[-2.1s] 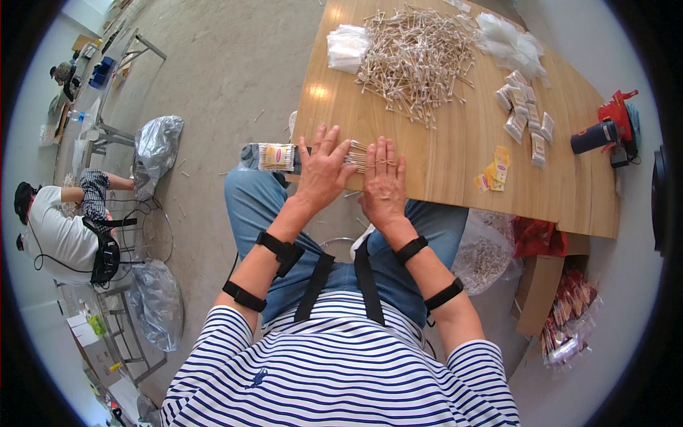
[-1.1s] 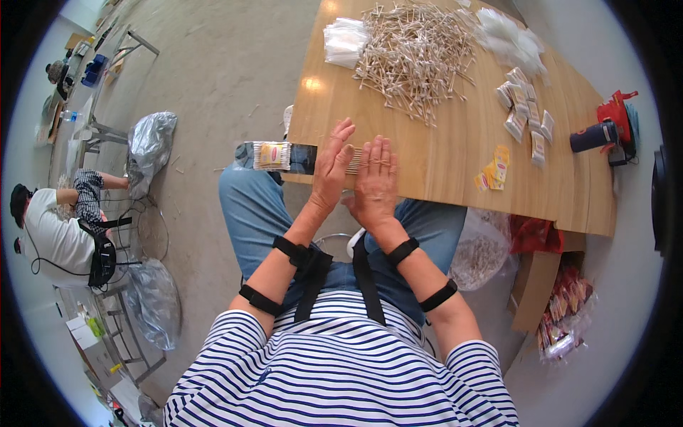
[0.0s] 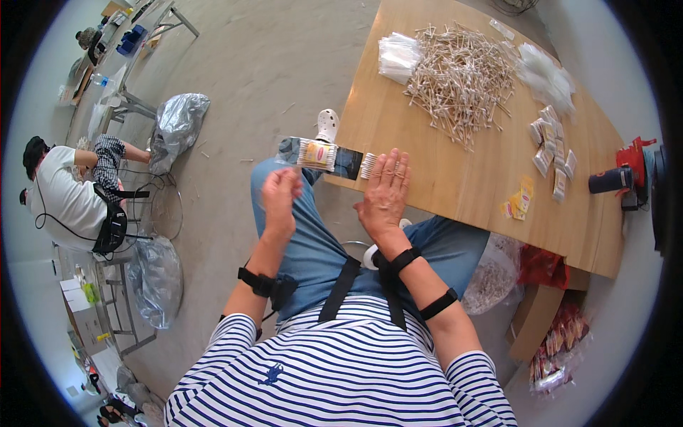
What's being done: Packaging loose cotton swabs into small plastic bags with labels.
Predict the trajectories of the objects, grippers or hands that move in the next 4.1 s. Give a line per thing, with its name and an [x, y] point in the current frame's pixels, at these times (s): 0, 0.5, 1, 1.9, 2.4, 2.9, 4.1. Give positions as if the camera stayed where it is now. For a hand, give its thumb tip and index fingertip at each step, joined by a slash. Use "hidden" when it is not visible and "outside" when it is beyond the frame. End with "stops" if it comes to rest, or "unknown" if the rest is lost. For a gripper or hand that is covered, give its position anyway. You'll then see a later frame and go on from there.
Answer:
aligned bunch of cotton swabs: [372, 167] [355, 165] [342, 161] [347, 163] [345, 161] [347, 161] [336, 159]
left hand: [287, 166]/[288, 169] [306, 139]/[311, 148] [306, 141]/[310, 145] [309, 143]/[313, 143] [310, 142]/[313, 142] [313, 142]/[318, 145] [288, 148]/[306, 152]
right hand: [363, 199]/[384, 157] [353, 192]/[364, 153] [327, 194]/[348, 149] [327, 196]/[362, 147] [329, 191]/[362, 144] [327, 197]/[363, 144] [324, 195]/[349, 144]

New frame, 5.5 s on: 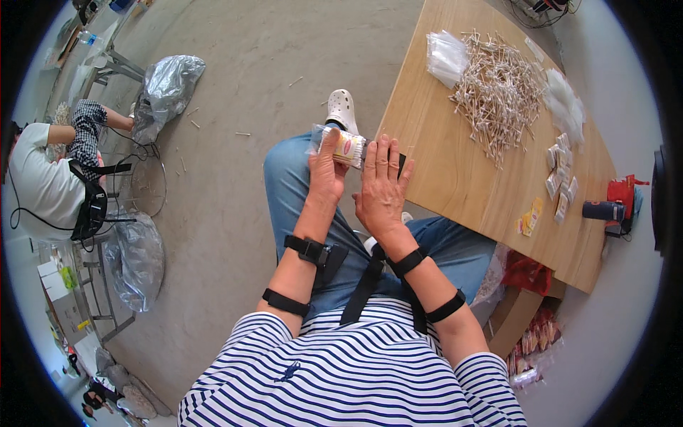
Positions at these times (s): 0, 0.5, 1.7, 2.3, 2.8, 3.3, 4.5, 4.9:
plastic swab bag with yellow label: [341, 146] [337, 145] [365, 146] [432, 169] [467, 235] [470, 248] [492, 202] [482, 216]
left hand: [329, 131]/[335, 132] [341, 134]/[343, 132] [353, 119]/[359, 125] [418, 138]/[427, 139] [456, 206]/[470, 171] [454, 208]/[467, 187] [428, 192]/[433, 173] [457, 215]/[462, 189]

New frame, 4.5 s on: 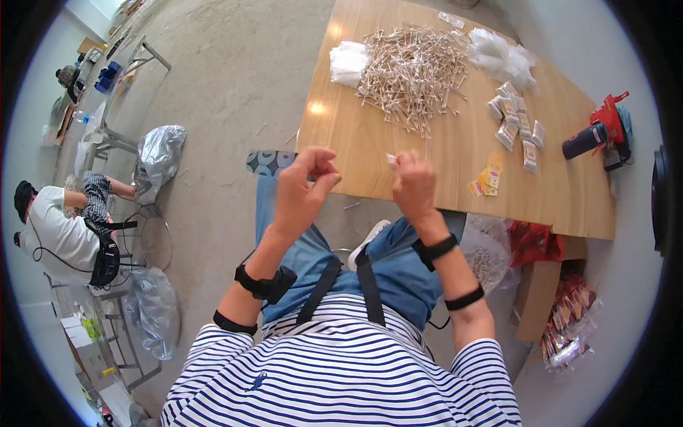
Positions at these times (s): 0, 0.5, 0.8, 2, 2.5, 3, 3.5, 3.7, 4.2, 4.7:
plastic swab bag with yellow label: [396, 163] [379, 178] [378, 191] [380, 197] [383, 192] [375, 177] [473, 133] [515, 105] [505, 116] [505, 116]
left hand: [330, 175]/[326, 158] [371, 190]/[371, 166] [376, 201]/[376, 187] [377, 202]/[379, 189] [370, 183]/[376, 182] [343, 147]/[359, 164] [336, 158]/[344, 170] [333, 162]/[334, 167] [334, 85]/[337, 74] [332, 86]/[328, 84]
right hand: [393, 161]/[398, 161] [391, 170]/[392, 173] [386, 172]/[390, 173] [381, 176]/[388, 177] [393, 172]/[394, 174] [403, 163]/[400, 167] [494, 127]/[491, 134] [522, 115]/[517, 120] [411, 173]/[418, 172] [411, 175]/[418, 172]

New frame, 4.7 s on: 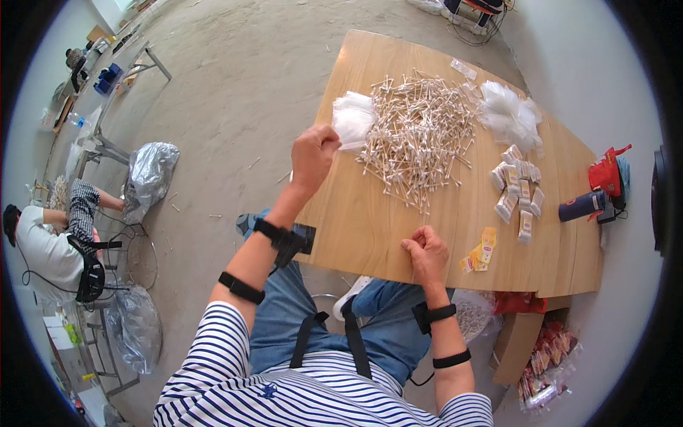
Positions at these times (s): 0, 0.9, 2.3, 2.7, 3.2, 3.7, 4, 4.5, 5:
empty clear plastic bag: [346, 132] [222, 244] [225, 216] [226, 214] [224, 213] [229, 214] [237, 213] [265, 216] [262, 221]
left hand: [338, 144]/[334, 141] [255, 256]/[261, 244] [248, 216]/[248, 219] [248, 216]/[247, 217] [245, 212]/[240, 221] [252, 213]/[249, 220] [262, 212]/[261, 215] [292, 215]/[287, 217] [302, 262]/[299, 250]
right hand: [407, 243]/[415, 241] [262, 249]/[271, 250] [282, 229]/[288, 207] [282, 229]/[287, 207] [278, 223]/[285, 209] [277, 221]/[286, 209] [290, 220]/[295, 205] [344, 235]/[350, 226] [403, 219]/[411, 201]

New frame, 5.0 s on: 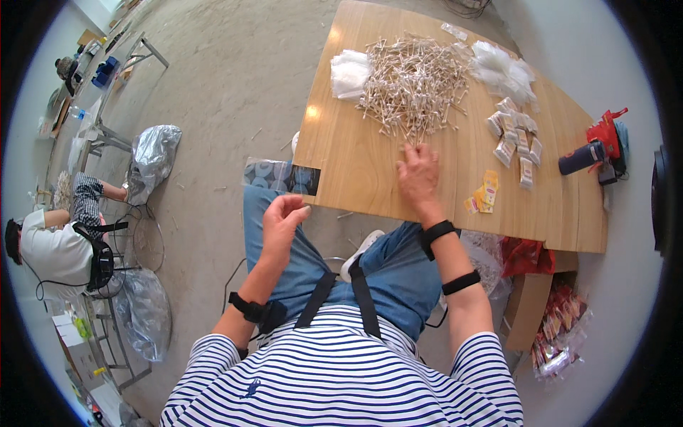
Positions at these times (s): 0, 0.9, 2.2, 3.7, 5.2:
small bunch of cotton swabs: hidden [385, 176] [363, 180] [359, 184] [356, 179]
left hand: [307, 210]/[303, 199] [344, 182]/[352, 164] [357, 227]/[359, 189] [360, 235]/[363, 184] [363, 232]/[363, 175]
right hand: [403, 166]/[410, 148] [398, 174]/[397, 172] [379, 184]/[377, 179] [404, 167]/[408, 165] [373, 187]/[370, 180]

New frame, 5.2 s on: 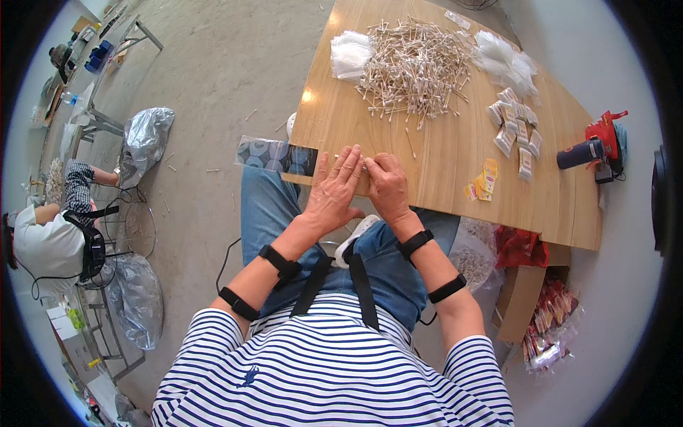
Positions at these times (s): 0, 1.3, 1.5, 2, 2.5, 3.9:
wooden cotton swab: [411, 144] [376, 148] [369, 159] hidden hidden hidden
wooden cotton swab: hidden hidden hidden [381, 130] [375, 151] [368, 152]
right hand: [371, 171]/[368, 163] [385, 153]/[385, 151] [374, 160]/[371, 159] [393, 126]/[391, 125] [405, 134]/[410, 133] [395, 147]/[395, 144]

